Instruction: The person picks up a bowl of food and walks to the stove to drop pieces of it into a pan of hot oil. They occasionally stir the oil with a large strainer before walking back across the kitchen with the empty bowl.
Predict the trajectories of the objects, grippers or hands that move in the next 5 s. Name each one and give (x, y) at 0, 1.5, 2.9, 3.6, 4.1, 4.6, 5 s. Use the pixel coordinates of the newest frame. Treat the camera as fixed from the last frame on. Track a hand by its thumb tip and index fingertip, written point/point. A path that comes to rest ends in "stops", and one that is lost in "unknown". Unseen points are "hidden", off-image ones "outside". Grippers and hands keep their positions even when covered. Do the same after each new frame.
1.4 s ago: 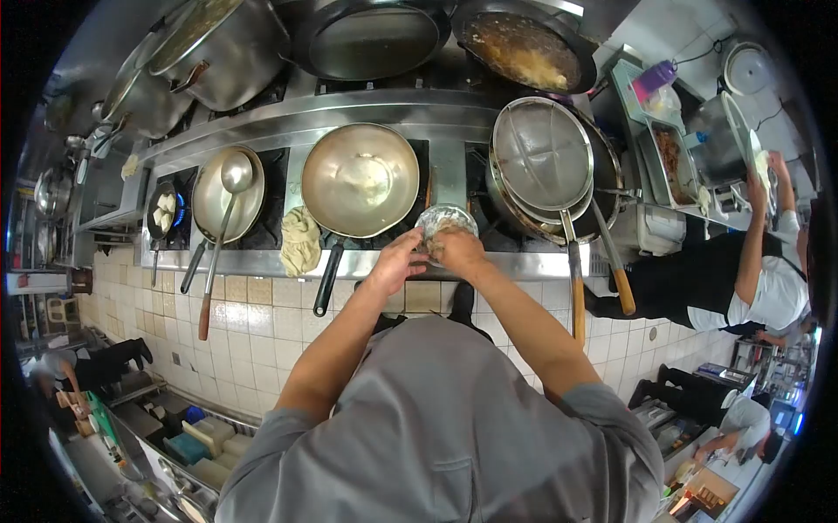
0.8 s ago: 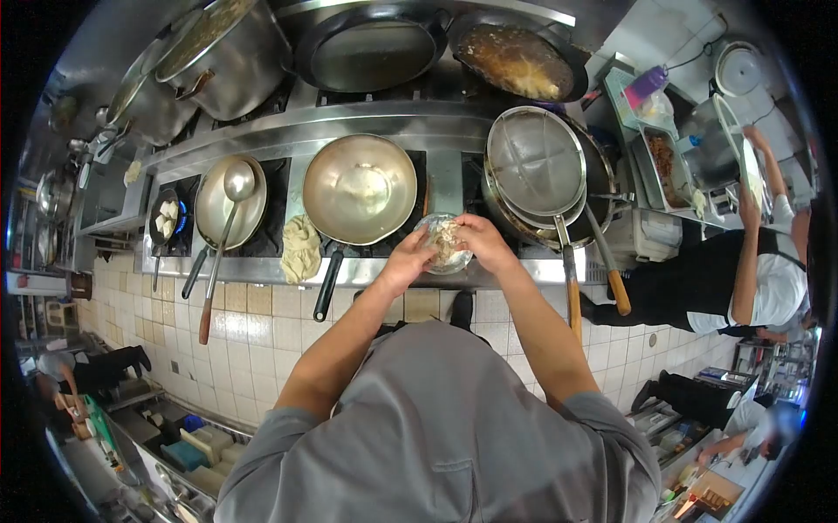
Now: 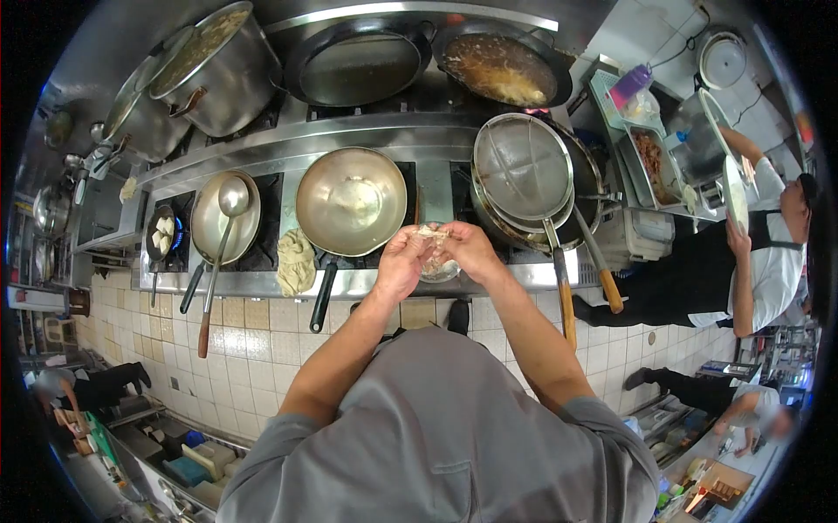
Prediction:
floured raw meat piece: (433, 243) (471, 199) hidden hidden hidden hidden hidden
left hand: (418, 234)/(426, 232) (426, 235)/(432, 228) (423, 268)/(422, 258) (433, 255)/(433, 244) (427, 245)/(434, 247) (428, 250)/(435, 250) (428, 239)/(435, 247)
right hand: (439, 238)/(432, 234) (480, 204)/(468, 189) (446, 255)/(446, 250) (447, 246)/(442, 241) (447, 245)/(444, 241) (439, 254)/(439, 248) (445, 252)/(445, 247)

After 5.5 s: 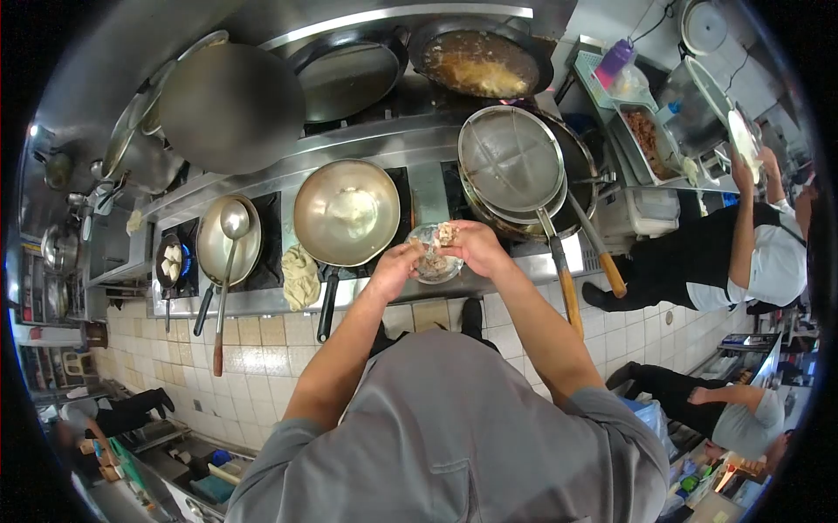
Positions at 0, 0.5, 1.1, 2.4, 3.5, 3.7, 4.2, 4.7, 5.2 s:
floured raw meat piece: (446, 235) (444, 203) (451, 64) hidden hidden hidden hidden hidden hidden
floured raw meat piece: (416, 252) (409, 254) (393, 244) (395, 239) (454, 159) (478, 86) hidden hidden hidden
left hand: (418, 243)/(426, 250) (415, 247)/(420, 259) (387, 232)/(392, 231) (391, 241)/(396, 220) (405, 232)/(409, 228) (395, 235)/(409, 234) (381, 253)/(390, 246) (407, 260)/(411, 258) (422, 256)/(425, 250)
right hand: (450, 230)/(441, 229) (449, 195)/(444, 188) (452, 71)/(445, 63) (551, 58)/(548, 53) (463, 153)/(457, 139) (478, 85)/(479, 77) (471, 71)/(467, 58) (441, 262)/(443, 259) (436, 240)/(435, 241)

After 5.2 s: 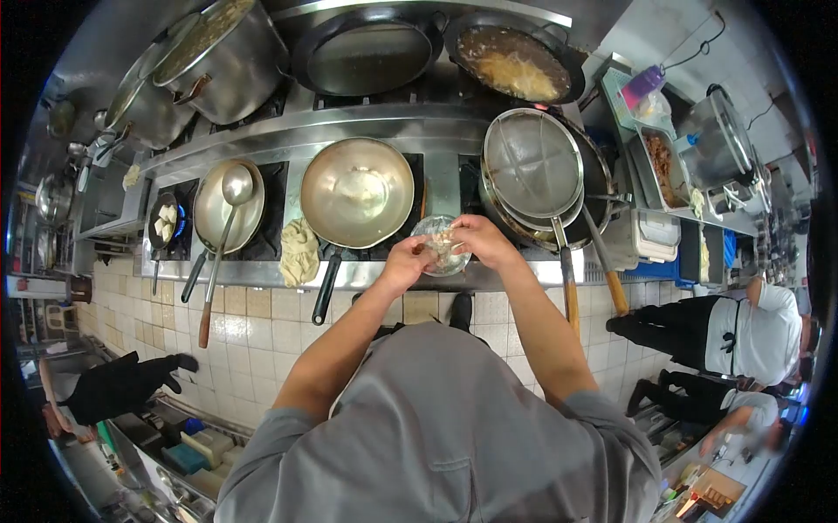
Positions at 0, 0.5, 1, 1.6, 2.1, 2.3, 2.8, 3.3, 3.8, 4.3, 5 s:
floured raw meat strip: (443, 242) (445, 235) (486, 169) (538, 61) (472, 62) hidden hidden hidden hidden hidden hidden
clump of floured raw meat: hidden hidden (440, 251) (440, 251) (440, 251) (440, 251) (439, 246) (438, 240) (446, 234) (429, 242) (429, 248)
floured raw meat piece: hidden hidden hidden hidden hidden hidden hidden hidden hidden (463, 228) (496, 189)
left hand: (433, 248)/(436, 242) (437, 237)/(441, 237) (424, 244)/(426, 247) (397, 244)/(400, 247) (389, 250)/(395, 253) (395, 250)/(403, 253) (418, 252)/(424, 257) (442, 247)/(443, 232) (438, 240)/(443, 229) (441, 244)/(439, 236) (433, 244)/(431, 240)
right hand: (450, 234)/(448, 234) (452, 236)/(445, 224) (501, 174)/(501, 154) (542, 68)/(540, 61) (485, 44)/(483, 34) (487, 77)/(485, 61) (436, 251)/(438, 241) (446, 235)/(443, 233) (462, 229)/(453, 228) (463, 225)/(455, 219) (508, 179)/(492, 177)

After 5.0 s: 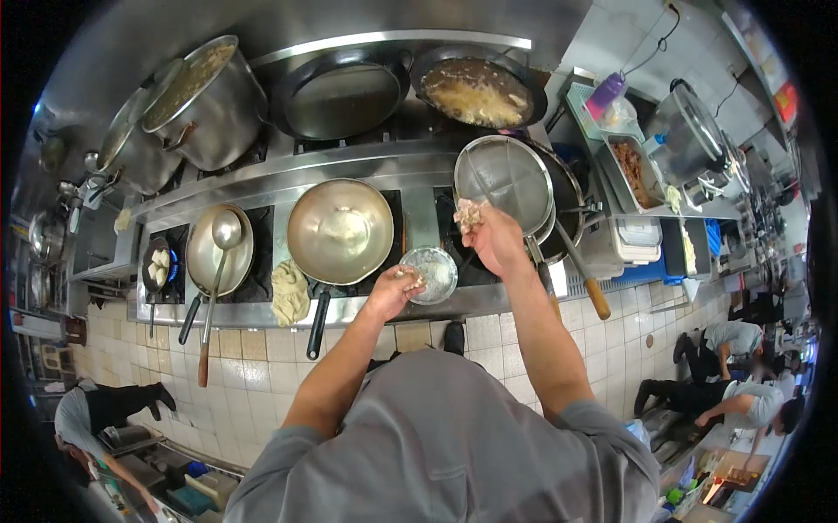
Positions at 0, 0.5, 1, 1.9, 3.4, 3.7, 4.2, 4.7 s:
clump of floured raw meat: (411, 278) (413, 277) (417, 275) (424, 264) (405, 272) (399, 274) (416, 254) (416, 266)
floured raw meat piece: (466, 216) (429, 243) (481, 108) hidden hidden hidden hidden hidden
left hand: (415, 275)/(413, 271) (420, 275)/(419, 271) (414, 258)/(418, 260) (408, 243)/(427, 250) (401, 261)/(412, 252) (394, 259)/(401, 257) (391, 228)/(421, 231) (410, 256)/(424, 243)
right hand: (477, 206)/(462, 205) (433, 244)/(424, 239) (476, 113)/(478, 116) (438, 246)/(429, 234) (507, 131)/(505, 130) (538, 100)/(540, 100) (464, 186)/(452, 176) (441, 258)/(430, 254)

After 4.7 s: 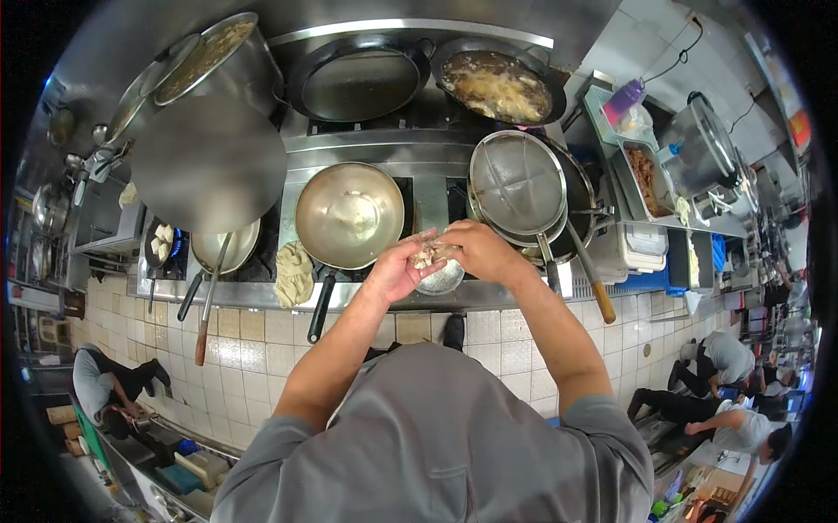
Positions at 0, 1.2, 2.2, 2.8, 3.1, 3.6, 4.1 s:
clump of floured raw meat: (427, 255) (421, 247) (439, 245) (427, 251) (425, 249) (419, 261) (407, 270)
floured raw meat strip: hidden hidden hidden (453, 225) (457, 217) (513, 159) (482, 102)
left hand: (421, 244)/(436, 232) (420, 253)/(420, 231) (426, 232)/(442, 232) (424, 246)/(426, 245) (420, 241)/(422, 243) (419, 250)/(421, 252) (397, 256)/(410, 260)
right hand: (453, 249)/(442, 243) (508, 102)/(510, 97) (443, 248)/(443, 228) (460, 224)/(458, 218) (468, 212)/(467, 204) (521, 156)/(519, 148) (484, 95)/(486, 95)

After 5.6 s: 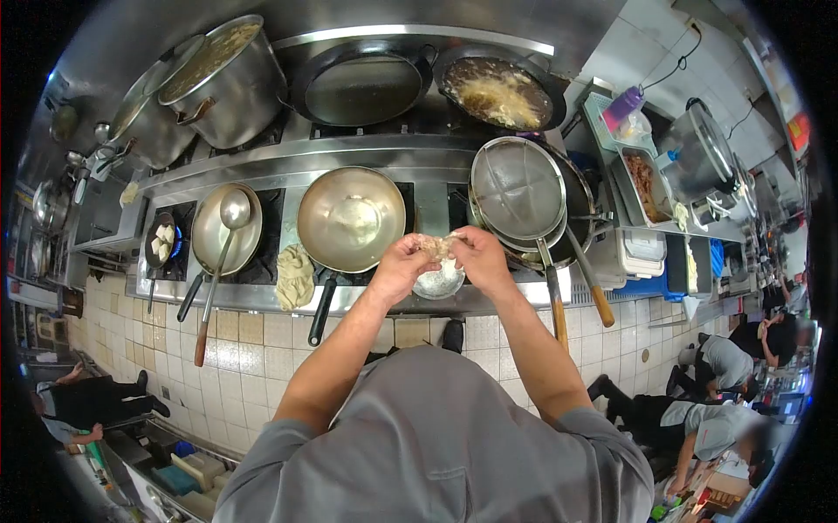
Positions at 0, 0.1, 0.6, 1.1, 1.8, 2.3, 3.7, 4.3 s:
clump of floured raw meat: (435, 247) (428, 245) (428, 250) (429, 246) (423, 263) (403, 256) (508, 113) (504, 110)
floured raw meat strip: hidden hidden hidden (468, 227) (513, 184) hidden hidden hidden
left hand: (432, 254)/(436, 245) (427, 249)/(432, 242) (429, 253)/(432, 245) (425, 246)/(427, 243) (419, 259)/(421, 251) (394, 245)/(402, 245) (405, 245)/(410, 239) (397, 258)/(401, 248)
right hand: (450, 246)/(448, 244) (454, 241)/(452, 239) (456, 246)/(453, 238) (474, 227)/(469, 220) (521, 178)/(512, 171) (492, 97)/(489, 94) (522, 135)/(523, 131) (504, 120)/(500, 110)

